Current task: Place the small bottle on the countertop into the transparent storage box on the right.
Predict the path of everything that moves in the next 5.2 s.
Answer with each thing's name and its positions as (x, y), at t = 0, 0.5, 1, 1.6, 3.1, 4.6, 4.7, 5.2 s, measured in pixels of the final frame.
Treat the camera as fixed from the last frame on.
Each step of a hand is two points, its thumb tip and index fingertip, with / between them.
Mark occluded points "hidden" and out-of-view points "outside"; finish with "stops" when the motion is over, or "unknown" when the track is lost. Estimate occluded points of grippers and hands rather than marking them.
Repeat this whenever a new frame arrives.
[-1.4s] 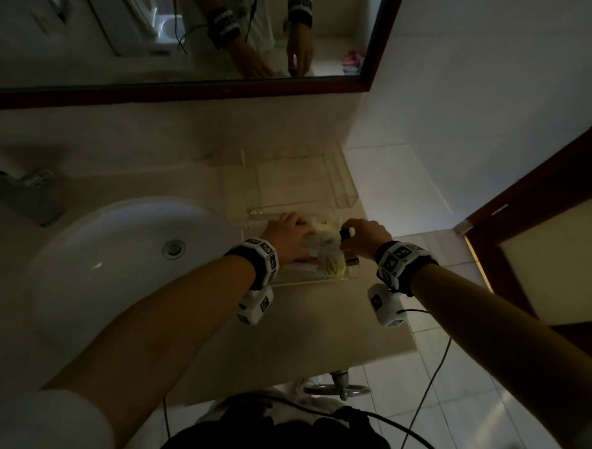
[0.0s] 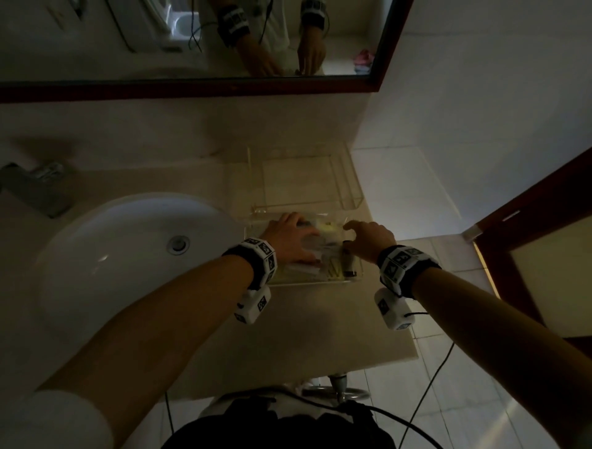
small dark bottle: (349, 260) (367, 261) stops
transparent storage box tray with toiletries: (302, 252) (299, 250) (304, 249) (312, 236) (310, 221) (305, 199) (305, 197) (303, 185)
left hand: (319, 257)/(317, 232) (280, 245)/(254, 217) (284, 242)/(246, 226) (289, 233)/(248, 220) (295, 249)/(305, 219) (289, 227)/(288, 195) (289, 224)/(287, 193) (287, 207)/(283, 187)
right hand: (345, 243)/(344, 227) (344, 244)/(359, 255) (348, 242)/(357, 252) (355, 228)/(364, 239) (353, 245)/(346, 216) (335, 227)/(335, 182) (335, 224)/(334, 184) (333, 211)/(333, 188)

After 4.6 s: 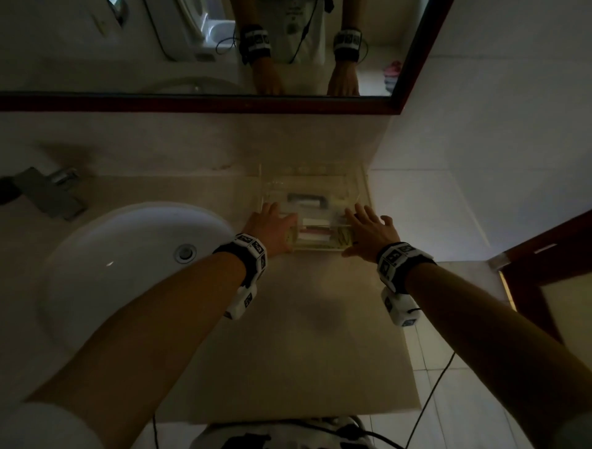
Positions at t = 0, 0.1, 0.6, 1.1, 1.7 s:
transparent storage box tray with toiletries: (313, 222) (313, 219) (312, 207) (313, 204) (313, 202)
left hand: (294, 249)/(296, 216) (294, 246)/(295, 214) (293, 228)/(292, 207) (284, 229)/(289, 208) (281, 220)/(287, 209)
right hand: (342, 254)/(347, 206) (342, 251)/(346, 207) (342, 236)/(345, 212) (347, 230)/(347, 209) (348, 227)/(345, 210)

